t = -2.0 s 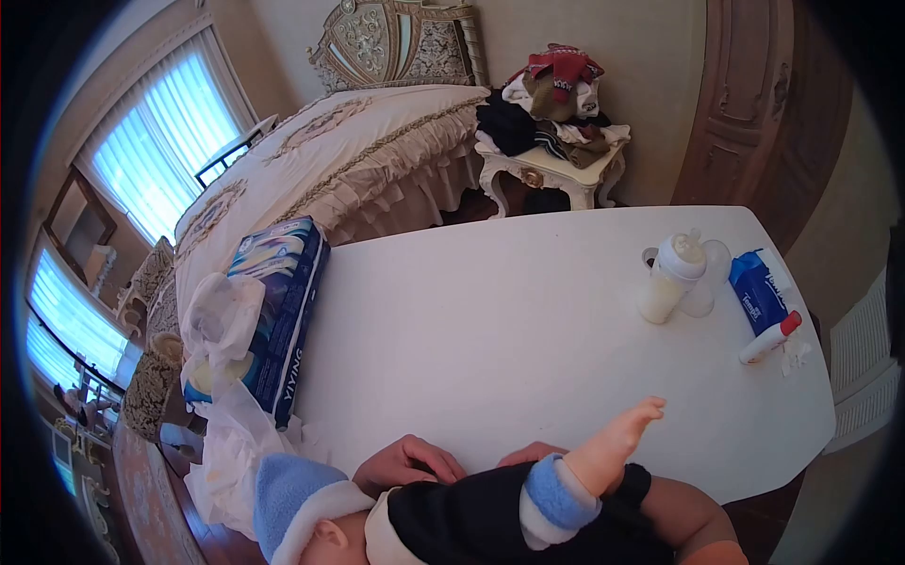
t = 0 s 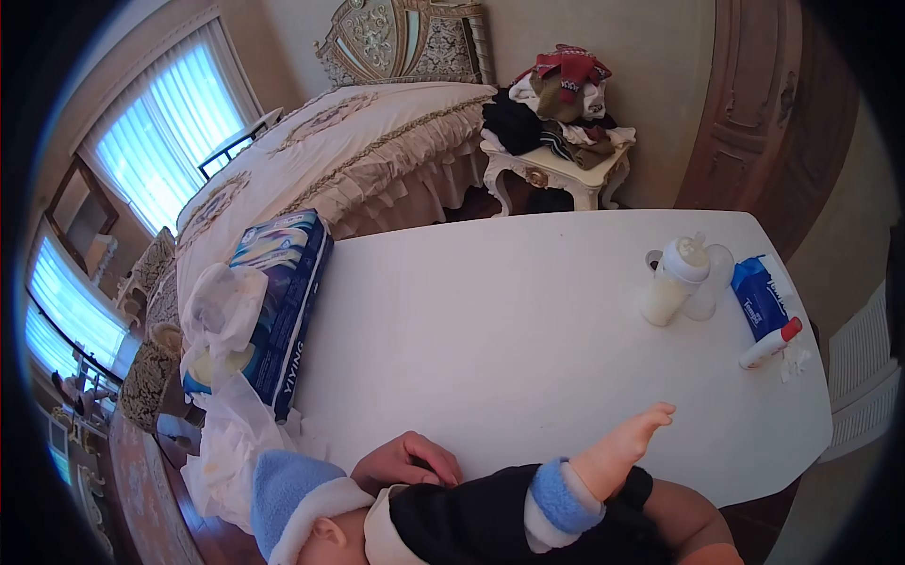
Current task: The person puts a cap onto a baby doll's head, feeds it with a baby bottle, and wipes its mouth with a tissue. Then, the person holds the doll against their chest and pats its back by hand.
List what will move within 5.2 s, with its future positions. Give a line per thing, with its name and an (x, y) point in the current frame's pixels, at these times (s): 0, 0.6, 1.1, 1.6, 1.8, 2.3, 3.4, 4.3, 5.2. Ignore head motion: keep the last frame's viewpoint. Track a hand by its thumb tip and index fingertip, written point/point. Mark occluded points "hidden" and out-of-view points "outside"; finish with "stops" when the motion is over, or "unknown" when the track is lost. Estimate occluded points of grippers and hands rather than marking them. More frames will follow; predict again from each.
baby doll in blue cap and black-beige outfit: (460, 520) (459, 514) (458, 514) (460, 530) (445, 542) (462, 526) (487, 481) (461, 523) outside
left hand: (435, 480)/(449, 486) (437, 479)/(450, 482) (433, 470)/(448, 471) (421, 451)/(438, 446) (412, 440)/(432, 432) (396, 423)/(420, 409) (423, 410)/(446, 415) (434, 423)/(465, 412) (400, 538)/(424, 527)
right hand: (554, 494)/(526, 481) (561, 506)/(527, 488) (561, 530)/(522, 504) (579, 564)/(550, 534) outside/(499, 547) (531, 504)/(508, 463) (533, 464)/(513, 453) (492, 485)/(477, 465) (600, 562)/(468, 497)

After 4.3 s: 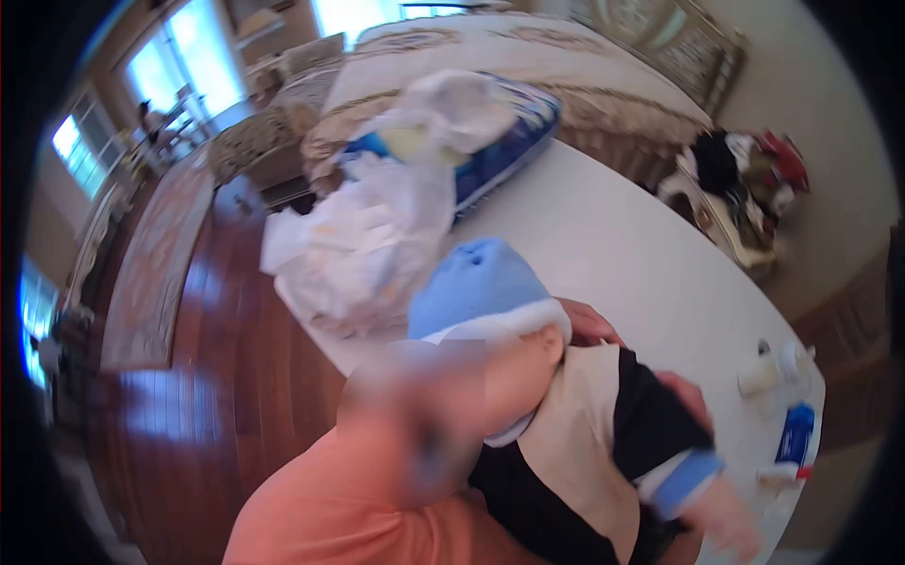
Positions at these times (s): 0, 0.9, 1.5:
baby doll in blue cap and black-beige outfit: (566, 431) (549, 478) (550, 495)
left hand: (604, 332)/(614, 343) (574, 408)/(602, 408) (616, 361)/(625, 376)
right hand: (667, 401)/(643, 384) (748, 479)/(696, 389) (647, 436)/(602, 420)

